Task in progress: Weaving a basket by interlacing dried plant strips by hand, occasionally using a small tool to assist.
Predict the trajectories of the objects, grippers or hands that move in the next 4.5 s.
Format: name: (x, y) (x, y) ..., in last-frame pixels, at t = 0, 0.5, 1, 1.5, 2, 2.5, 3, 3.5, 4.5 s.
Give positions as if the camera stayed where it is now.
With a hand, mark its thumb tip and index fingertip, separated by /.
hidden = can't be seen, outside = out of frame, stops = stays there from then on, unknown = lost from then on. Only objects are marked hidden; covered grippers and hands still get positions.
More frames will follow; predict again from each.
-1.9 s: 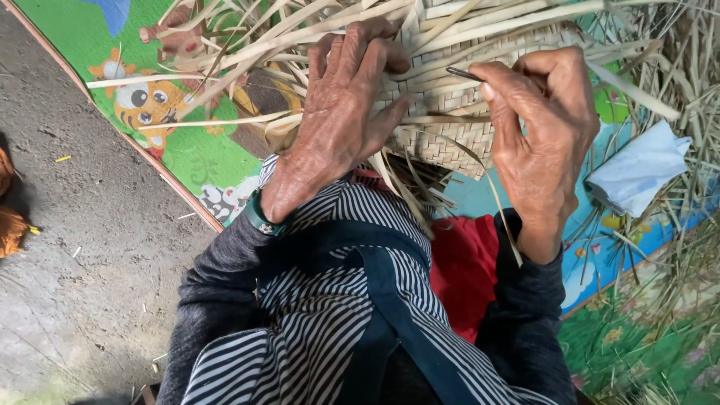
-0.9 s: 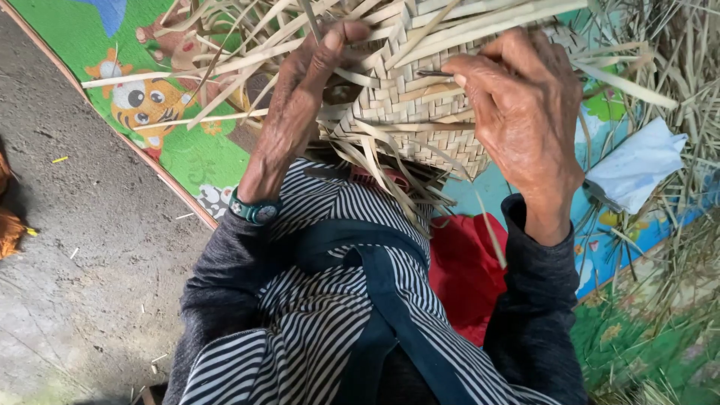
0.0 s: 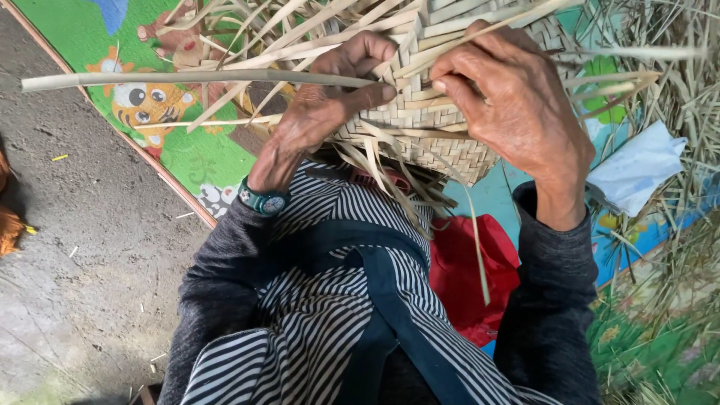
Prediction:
partly woven straw basket: (419, 70) (407, 71) (402, 73) (402, 73) (402, 77) (399, 80) (400, 82) (400, 79) (414, 74)
red-handled metal weaving tool: (433, 69) (421, 66) (413, 70) (413, 70) (434, 67) (413, 72) (416, 70) (417, 69) (427, 69)
left hand: (392, 99)/(397, 64) (273, 70)/(291, 53) (217, 97)/(244, 72) (359, 97)/(359, 93) (360, 90)/(357, 86) (365, 87)/(367, 78) (369, 91)/(363, 86) (369, 86)/(363, 82) (401, 81)/(390, 67)
right hand: (439, 83)/(440, 76) (437, 61)/(431, 57) (422, 64)/(415, 61) (424, 69)/(422, 63) (437, 70)/(427, 64) (423, 72)/(417, 71) (425, 71)/(418, 65) (426, 69)/(420, 63) (438, 71)/(434, 69)

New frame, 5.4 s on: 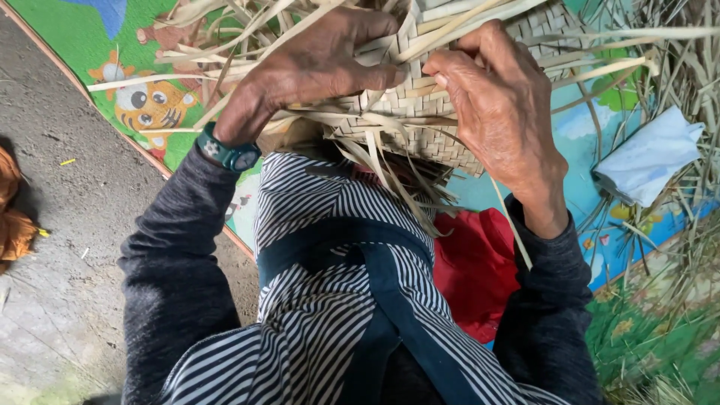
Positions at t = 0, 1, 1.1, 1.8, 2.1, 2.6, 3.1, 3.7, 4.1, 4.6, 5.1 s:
red-handled metal weaving tool: hidden (474, 69) (470, 70) (472, 92) (469, 92) (491, 95) hidden hidden hidden (572, 67) (429, 43)
left hand: (395, 80)/(412, 54) (386, 85)/(403, 50) (385, 89)/(412, 48) (382, 85)/(403, 70) (405, 80)/(395, 86) (408, 81)/(401, 87) (402, 73)/(404, 74) (384, 80)/(361, 95) (375, 100)/(374, 90) (350, 46)/(356, 42) (379, 106)/(365, 55)
right hand: (437, 70)/(430, 65) (474, 79)/(436, 60) (476, 94)/(436, 61) (470, 101)/(426, 70) (479, 92)/(429, 71) (480, 94)/(445, 77) (513, 84)/(497, 61) (675, 41)/(663, 10) (674, 35)/outside (544, 54)/(560, 21) (429, 45)/(423, 26)

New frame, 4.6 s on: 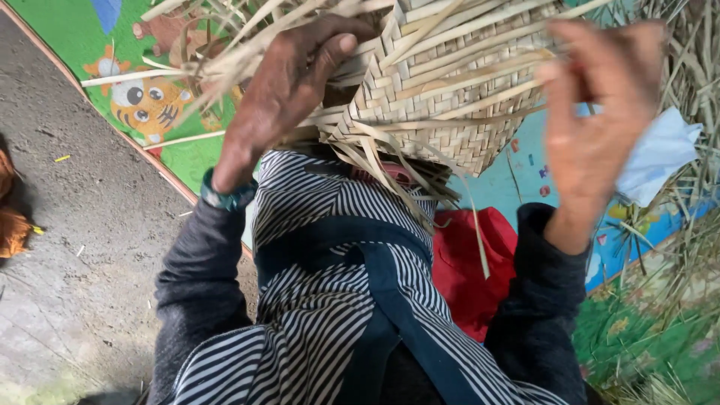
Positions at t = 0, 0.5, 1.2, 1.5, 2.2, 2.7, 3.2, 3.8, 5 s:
partly woven straw basket: (419, 70) (409, 67) (409, 68) (409, 68) (424, 63) (436, 63) (434, 63) (434, 62) (428, 72)
red-handled metal weaving tool: (574, 68) (431, 42) (428, 67) (436, 61) (424, 124) (428, 104) (427, 103) hidden (493, 45)
left hand: (352, 45)/(358, 41) (381, 106)/(367, 54) (379, 92)/(379, 92) (373, 97)/(381, 85) (383, 106)/(389, 93) (393, 109)/(391, 91) (392, 125)/(388, 100) (389, 109)/(389, 102) (385, 107)/(390, 98)
right hand: (547, 54)/(563, 21) (431, 45)/(425, 25) (428, 64)/(432, 60) (424, 60)/(435, 61) (421, 123)/(409, 91) (405, 107)/(413, 101) (402, 104)/(409, 99) (409, 103)/(411, 92) (490, 48)/(501, 47)

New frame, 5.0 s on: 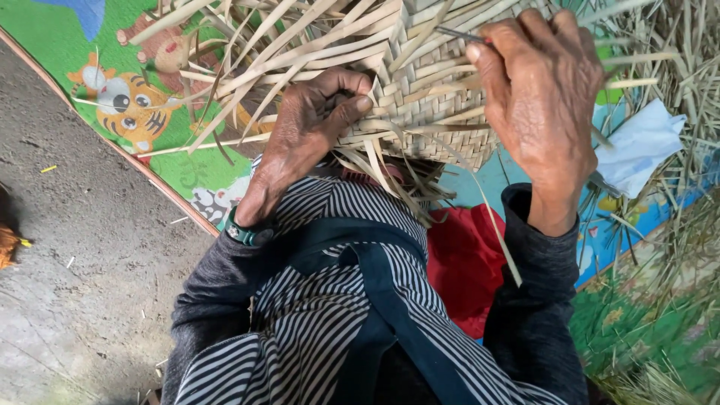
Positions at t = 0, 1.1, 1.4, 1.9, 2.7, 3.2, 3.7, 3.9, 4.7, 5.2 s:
partly woven straw basket: (411, 70) (399, 72) (411, 71) (398, 71) stops
red-handled metal weaving tool: (475, 39) (444, 61) (471, 59) (451, 63) (444, 65) (438, 70) (453, 60) (470, 39) (398, 57) (403, 59)
left hand: (370, 107)/(374, 97) (363, 110)/(373, 97) (370, 110)/(374, 98) (365, 102)/(364, 111) (353, 111)/(356, 104) (354, 118)/(359, 106) (360, 124)/(362, 109) (362, 124)/(364, 107) (372, 122)/(367, 111) (369, 126)/(366, 96)
right hand: (472, 42)/(483, 40) (420, 67)/(442, 63) (440, 65)/(463, 64) (429, 69)/(441, 62) (426, 72)/(436, 60) (418, 89)/(429, 72) (415, 62)/(437, 40) (410, 54)/(418, 39) (403, 63)/(409, 58) (410, 68)/(413, 60)

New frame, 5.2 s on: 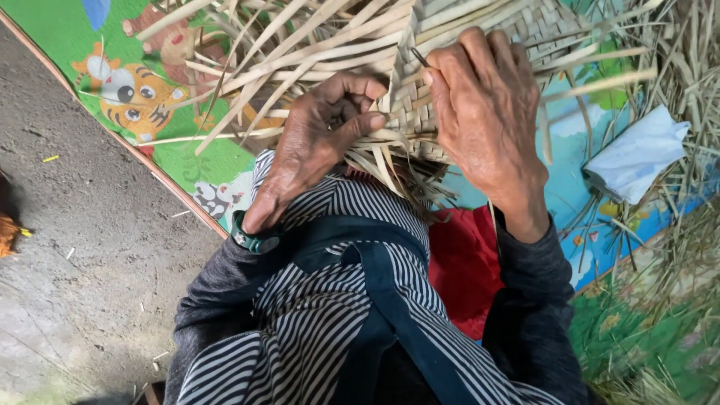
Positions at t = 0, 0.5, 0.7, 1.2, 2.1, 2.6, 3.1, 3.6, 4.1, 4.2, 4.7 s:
red-handled metal weaving tool: (423, 61) (440, 73) (447, 78) (464, 91) (463, 75) (461, 75) (461, 69) (462, 69) (466, 77) (465, 77) (456, 80)
left hand: (384, 127)/(384, 97) (380, 109)/(377, 115) (375, 104)/(379, 112) (369, 107)/(373, 116) (369, 111)/(381, 108) (373, 111)/(382, 99) (384, 125)/(378, 96) (384, 124)/(380, 101) (381, 124)/(381, 107) (382, 126)/(382, 107) (386, 128)/(384, 112)
right hand: (430, 70)/(434, 63) (506, 46)/(502, 46) (504, 77)/(505, 75) (455, 92)/(461, 82) (444, 82)/(451, 61) (443, 80)/(449, 64) (446, 74)/(450, 56) (449, 72)/(455, 60) (458, 77)/(459, 63) (458, 78)/(459, 68) (429, 85)/(447, 81)

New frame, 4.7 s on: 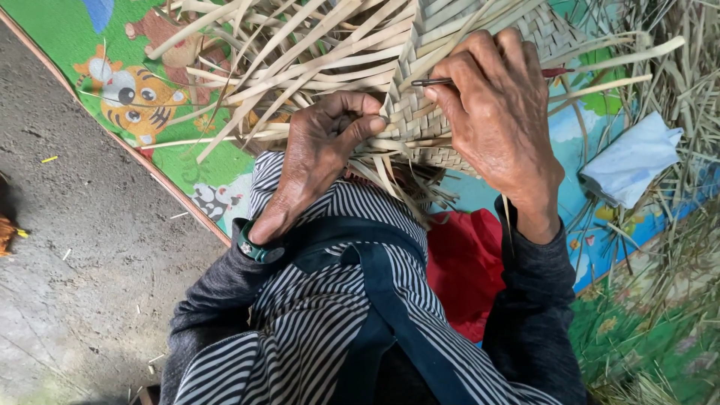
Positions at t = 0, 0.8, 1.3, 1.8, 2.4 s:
red-handled metal weaving tool: (450, 81) (451, 79) (471, 82) (455, 75) (479, 71)
left hand: (382, 129)/(380, 113) (379, 126)/(381, 114) (380, 119)/(373, 86) (375, 107)/(378, 80) (372, 105)/(374, 93)
right hand: (424, 86)/(441, 82) (427, 78)/(442, 78) (453, 67)/(445, 64) (441, 61)/(442, 63) (452, 65)/(457, 75)

